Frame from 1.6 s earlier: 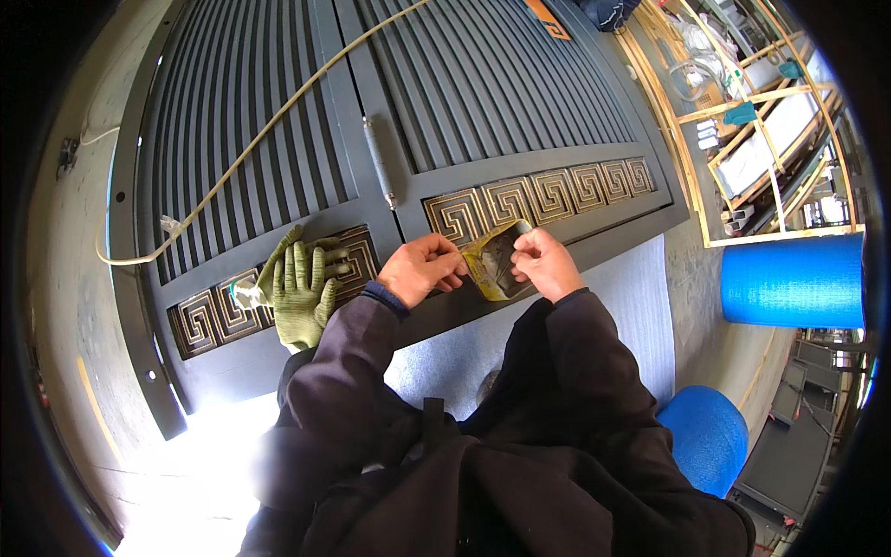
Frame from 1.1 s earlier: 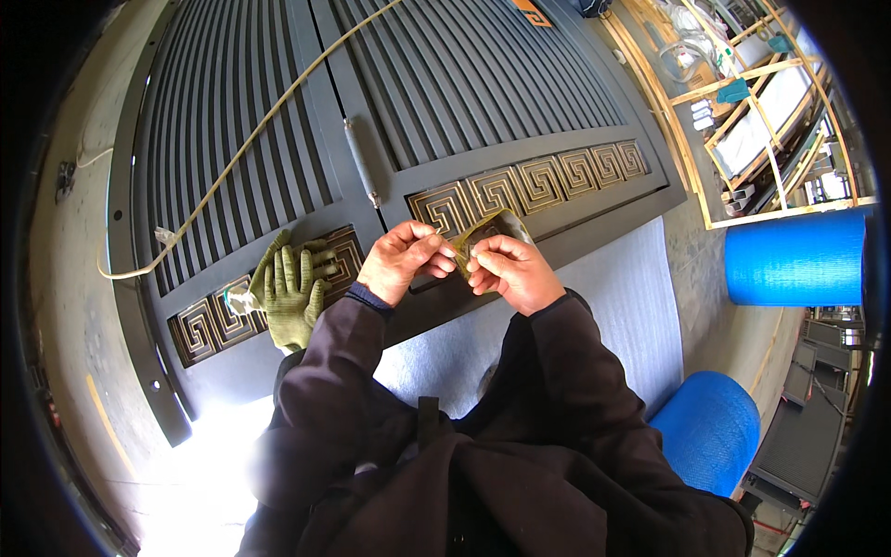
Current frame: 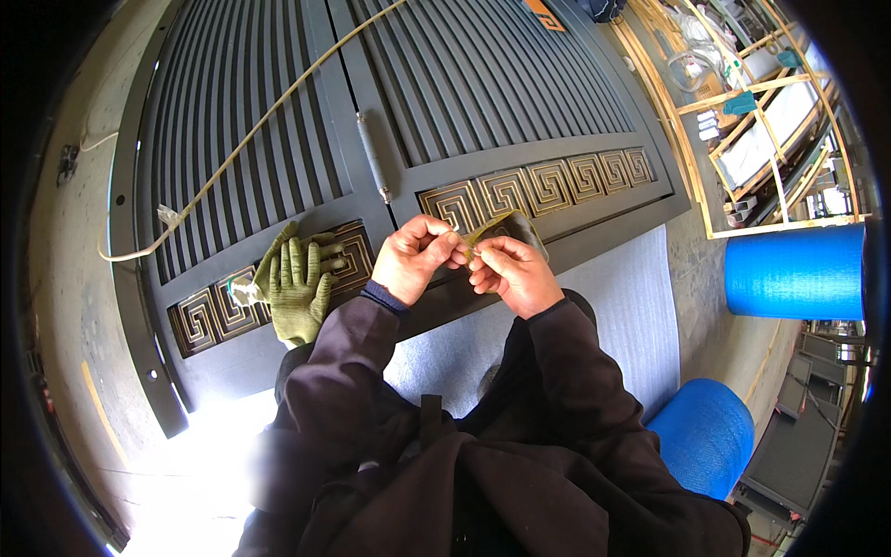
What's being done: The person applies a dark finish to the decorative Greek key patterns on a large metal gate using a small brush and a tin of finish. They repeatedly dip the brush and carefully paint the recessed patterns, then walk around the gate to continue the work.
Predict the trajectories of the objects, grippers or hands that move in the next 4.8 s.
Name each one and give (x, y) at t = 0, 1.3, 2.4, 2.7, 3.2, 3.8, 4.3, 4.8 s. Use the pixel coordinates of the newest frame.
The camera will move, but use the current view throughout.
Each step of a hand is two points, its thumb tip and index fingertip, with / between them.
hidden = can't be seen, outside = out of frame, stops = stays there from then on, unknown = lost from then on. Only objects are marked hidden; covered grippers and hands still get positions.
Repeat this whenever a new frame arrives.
small metal hex key: (468, 249) (461, 242) (459, 240) (459, 233) (455, 232) (428, 221) (398, 201) (399, 195)
left hand: (450, 235)/(451, 235) (449, 239)/(448, 235) (455, 249)/(456, 233) (452, 242)/(454, 227) (444, 243)/(444, 232) (415, 230)/(409, 220) (376, 198)/(379, 199) (365, 197)/(381, 200)
right hand: (489, 249)/(476, 252) (485, 241)/(473, 245) (478, 219)/(451, 239) (476, 216)/(450, 232) (472, 215)/(446, 227) (437, 213)/(434, 215) (412, 192)/(408, 199) (420, 189)/(413, 197)

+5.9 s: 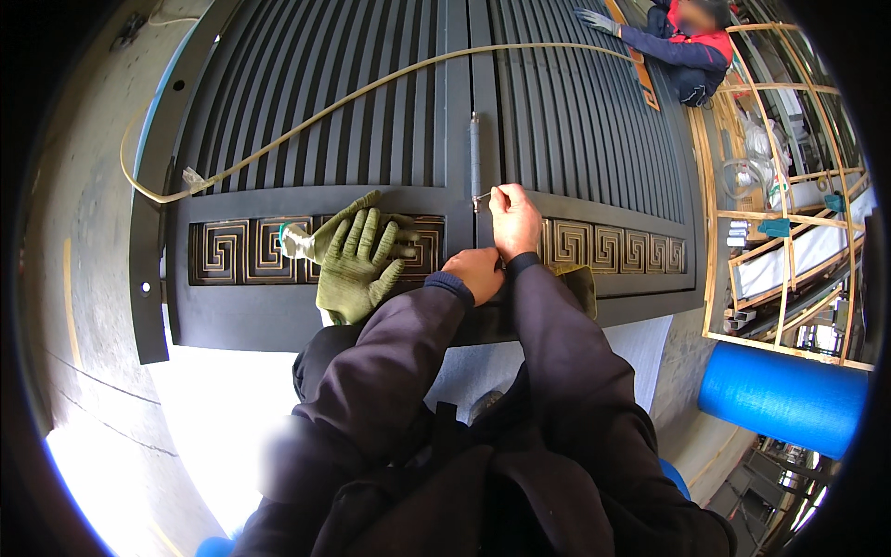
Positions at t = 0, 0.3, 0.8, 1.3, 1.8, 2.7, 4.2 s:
left hand: (501, 270)/(490, 265) (504, 269)/(492, 266) (494, 249)/(480, 225) (498, 248)/(482, 218) (499, 250)/(485, 222) stops

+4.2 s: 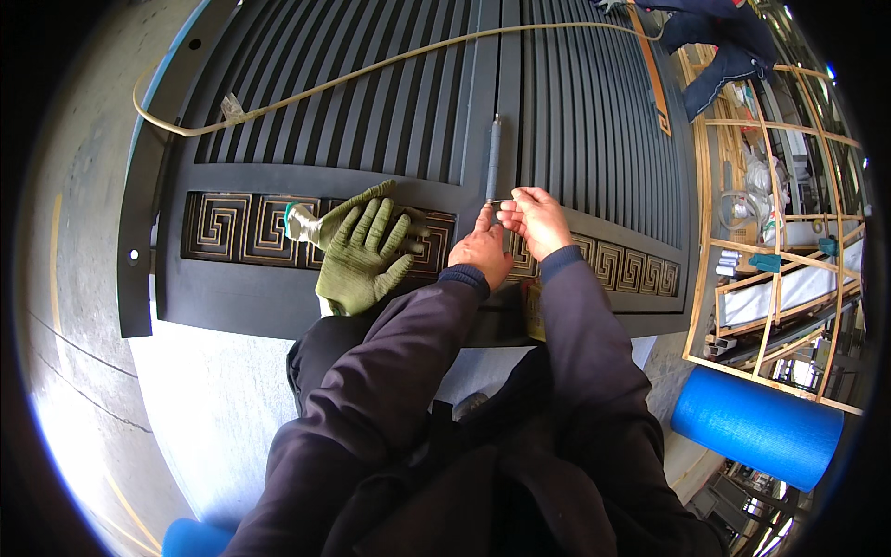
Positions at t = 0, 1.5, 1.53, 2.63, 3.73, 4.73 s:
left hand: (508, 258)/(494, 229) (508, 258)/(495, 230) (507, 258)/(495, 230) (507, 258)/(495, 231) (507, 260)/(495, 227) (506, 238)/(494, 217)
right hand: (517, 190)/(512, 190) (514, 197)/(514, 200) (514, 197)/(514, 199) (518, 195)/(514, 197) (507, 210)/(511, 210) (516, 202)/(514, 203)

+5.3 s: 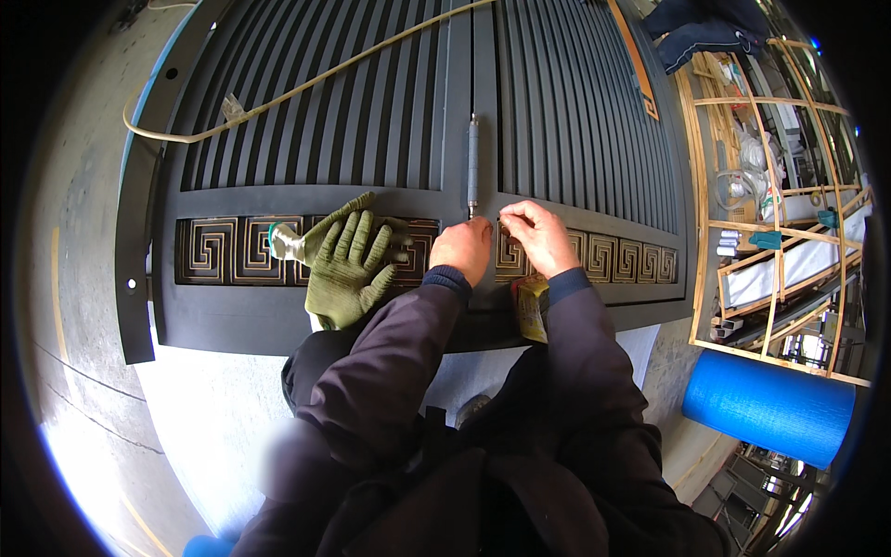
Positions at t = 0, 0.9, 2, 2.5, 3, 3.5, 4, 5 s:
small metal hex key: (498, 219) (484, 200) (484, 203) stops
left hand: (489, 229)/(483, 229) (485, 249)/(464, 214) (487, 252)/(465, 213) (488, 252)/(465, 213) (488, 253)/(465, 212) (489, 253)/(465, 214) (488, 254)/(465, 214) (489, 239)/(469, 209)
right hand: (504, 215)/(504, 211) (499, 195)/(502, 196) (497, 195)/(494, 196) (499, 196)/(495, 199) (506, 198)/(501, 198) (501, 205)/(503, 205) (498, 202)/(498, 213) (500, 199)/(499, 211)

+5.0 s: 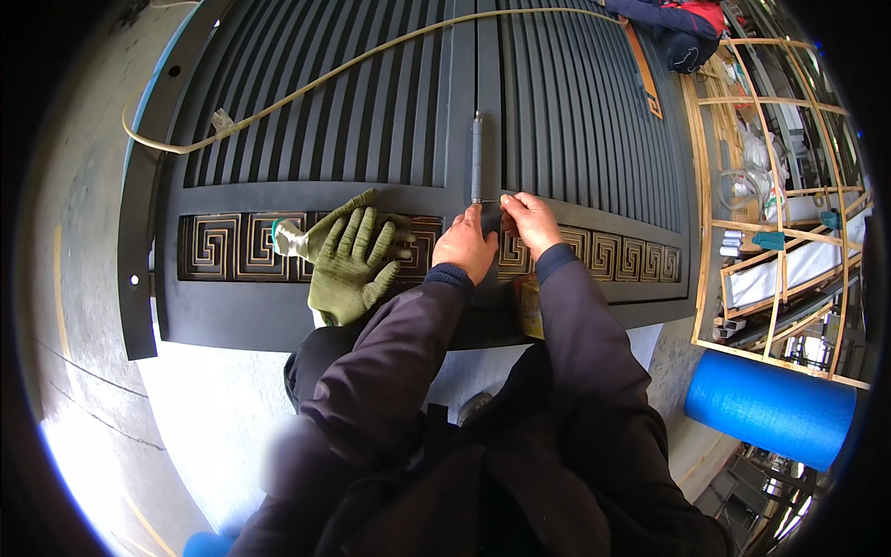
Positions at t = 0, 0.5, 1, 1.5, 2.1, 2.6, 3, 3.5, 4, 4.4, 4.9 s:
small metal hex key: (491, 203) (502, 216) (504, 227) (482, 200) stops
left hand: (492, 236)/(472, 206) (494, 229)/(485, 212) (508, 239)/(508, 249) (507, 268)/(493, 267) (512, 271)/(495, 270) (512, 272)/(493, 269) stops
right hand: (503, 196)/(503, 209) (512, 208)/(514, 224) (514, 217)/(507, 219) (487, 201)/(484, 201) (488, 202)/(488, 205) (487, 202)/(488, 204) (485, 202)/(485, 204) (483, 198)/(484, 205) (487, 200)/(484, 202) (485, 217)/(490, 203) (481, 208)/(492, 204)

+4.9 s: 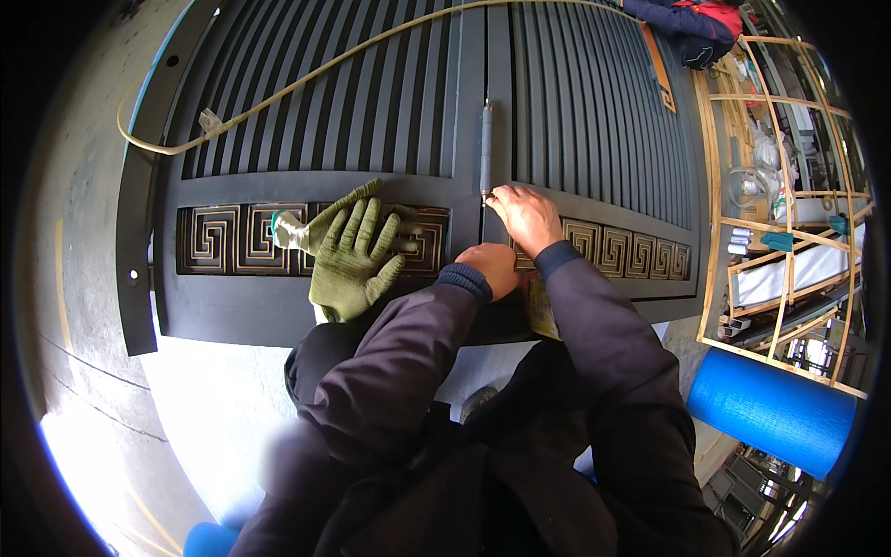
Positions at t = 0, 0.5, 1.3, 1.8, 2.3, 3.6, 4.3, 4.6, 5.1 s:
left hand: (522, 274)/(501, 271) (522, 276)/(504, 271) (523, 277)/(504, 271) (523, 274)/(505, 267) (494, 262)/(480, 255) (504, 298)/(497, 283) (506, 296)/(499, 282) (511, 297)/(504, 283) (516, 295)/(508, 281)
right hand: (491, 200)/(501, 196) (489, 196)/(503, 197) (487, 184)/(505, 192) (489, 186)/(502, 191) (526, 160)/(530, 165) (562, 288)/(557, 289) (558, 280)/(561, 278) (552, 271)/(554, 267) (551, 270)/(553, 268)

